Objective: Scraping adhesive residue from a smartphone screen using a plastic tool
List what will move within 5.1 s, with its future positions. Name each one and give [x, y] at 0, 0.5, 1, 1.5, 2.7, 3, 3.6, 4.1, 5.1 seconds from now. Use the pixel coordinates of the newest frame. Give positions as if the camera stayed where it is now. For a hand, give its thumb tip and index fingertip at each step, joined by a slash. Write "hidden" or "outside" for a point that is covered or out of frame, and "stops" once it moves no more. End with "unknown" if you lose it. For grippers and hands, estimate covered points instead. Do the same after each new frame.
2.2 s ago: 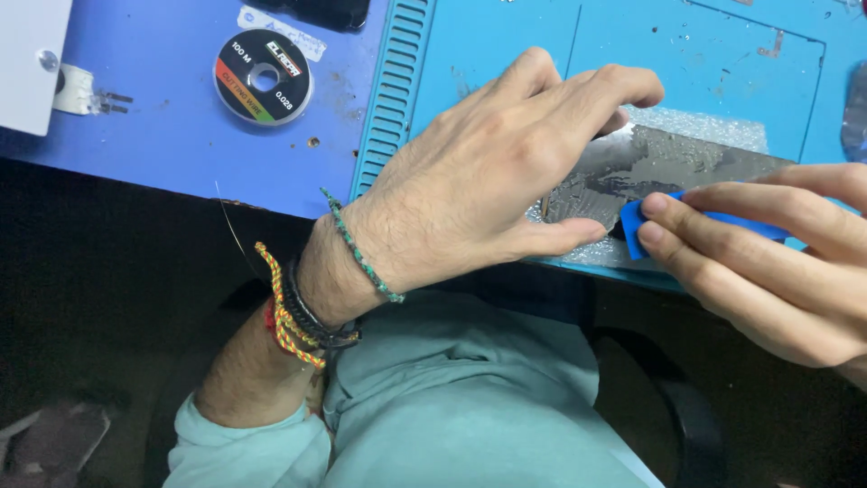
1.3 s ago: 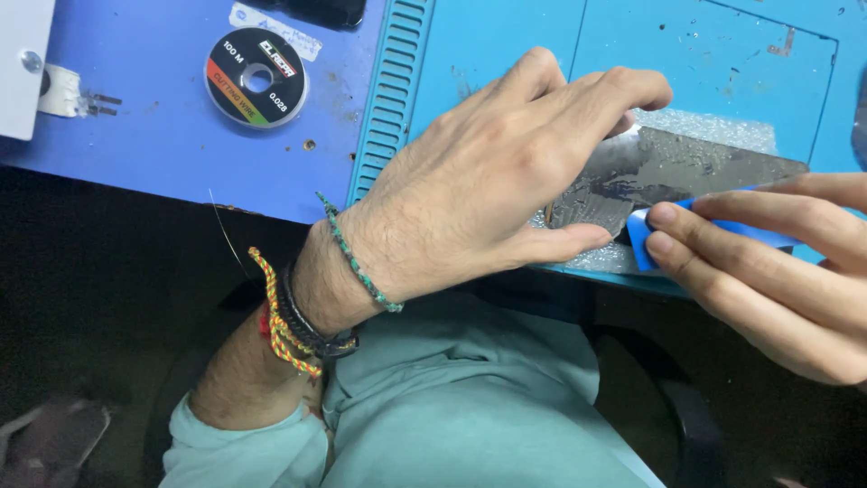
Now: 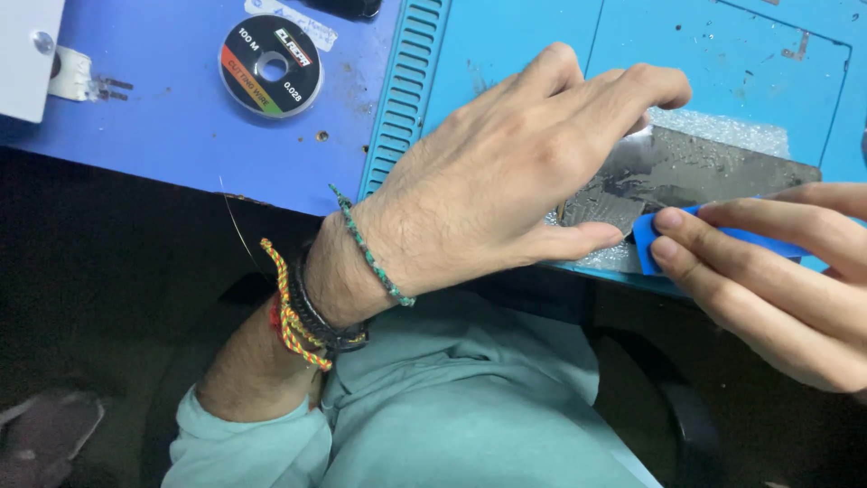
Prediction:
right hand: [710, 283]/[660, 242] [714, 286]/[660, 245] [713, 295]/[659, 245] [710, 290]/[655, 242] [708, 279]/[658, 240] [703, 276]/[657, 241] [697, 300]/[653, 243] [715, 301]/[658, 243] [692, 308]/[654, 245]

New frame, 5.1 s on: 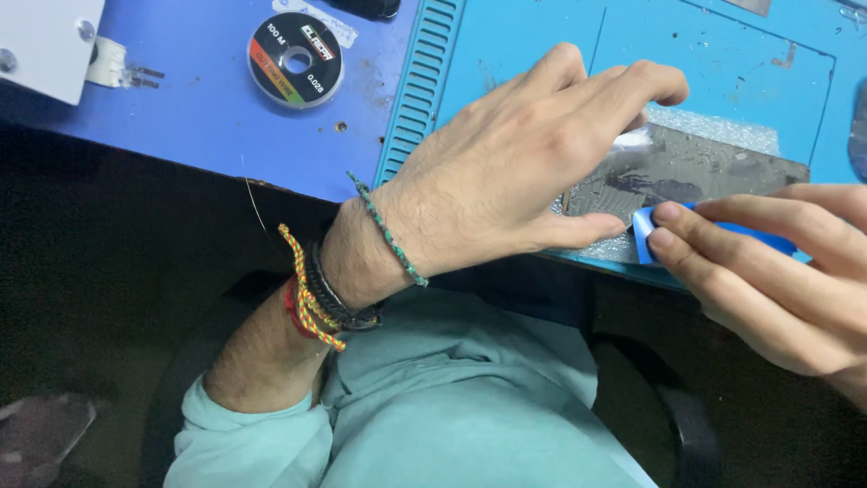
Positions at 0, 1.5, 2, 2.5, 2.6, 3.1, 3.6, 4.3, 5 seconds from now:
blue plastic scraper card: [713, 236] hidden [851, 332] [843, 327] [826, 323] hidden hidden hidden hidden
left hand: [614, 234]/[670, 105] [610, 238]/[680, 84] [611, 244]/[686, 83] [612, 243]/[681, 82] [607, 238]/[681, 80] [607, 238]/[671, 77] [610, 232]/[670, 79] [606, 218]/[673, 75] [607, 238]/[669, 74]

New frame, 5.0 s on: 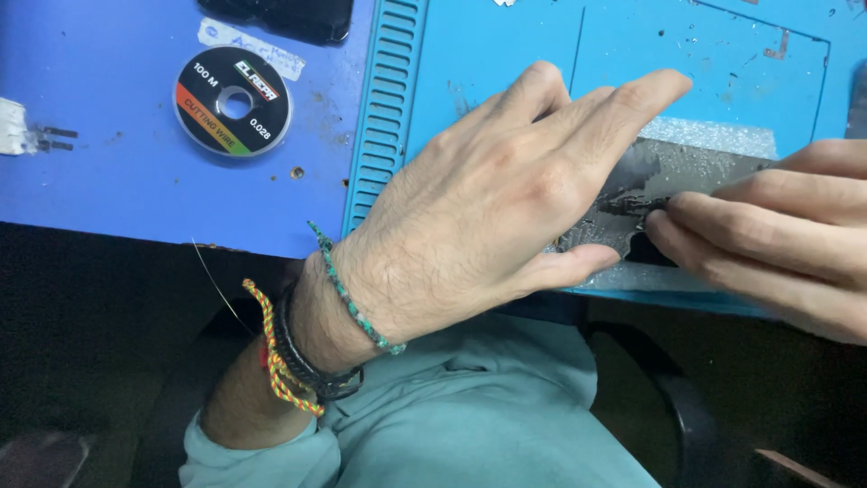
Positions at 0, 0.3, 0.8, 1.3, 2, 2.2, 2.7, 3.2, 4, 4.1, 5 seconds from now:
right hand: [706, 241]/[658, 221] [729, 257]/[659, 210] [733, 235]/[650, 214] [660, 256]/[661, 219] [825, 194]/[667, 225] [771, 241]/[684, 188] [688, 258]/[638, 220] [756, 235]/[649, 219] [756, 256]/[669, 215] [776, 224]/[700, 180] [656, 297]/[638, 245]

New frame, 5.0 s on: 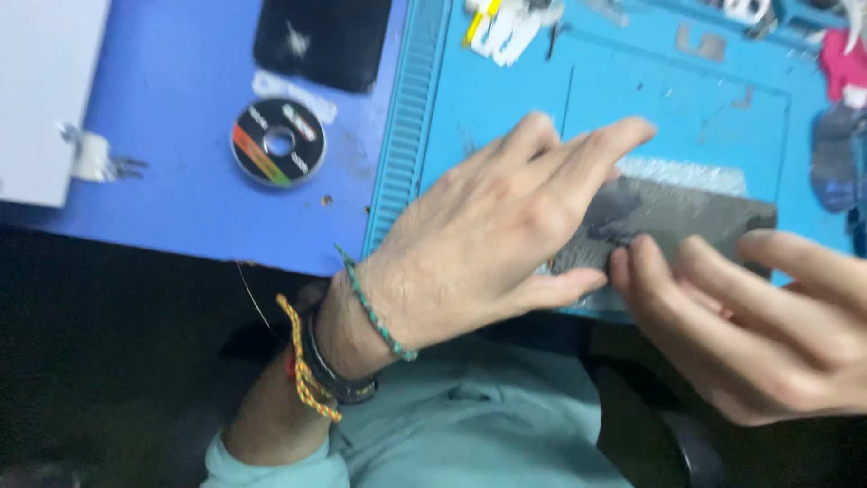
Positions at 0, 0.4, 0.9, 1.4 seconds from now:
left hand: [595, 285]/[638, 132] [593, 322]/[628, 191] [626, 290]/[691, 126] [630, 275]/[697, 103]
right hand: [637, 309]/[620, 263] [634, 344]/[630, 308] [704, 318]/[674, 264] [772, 285]/[731, 245]

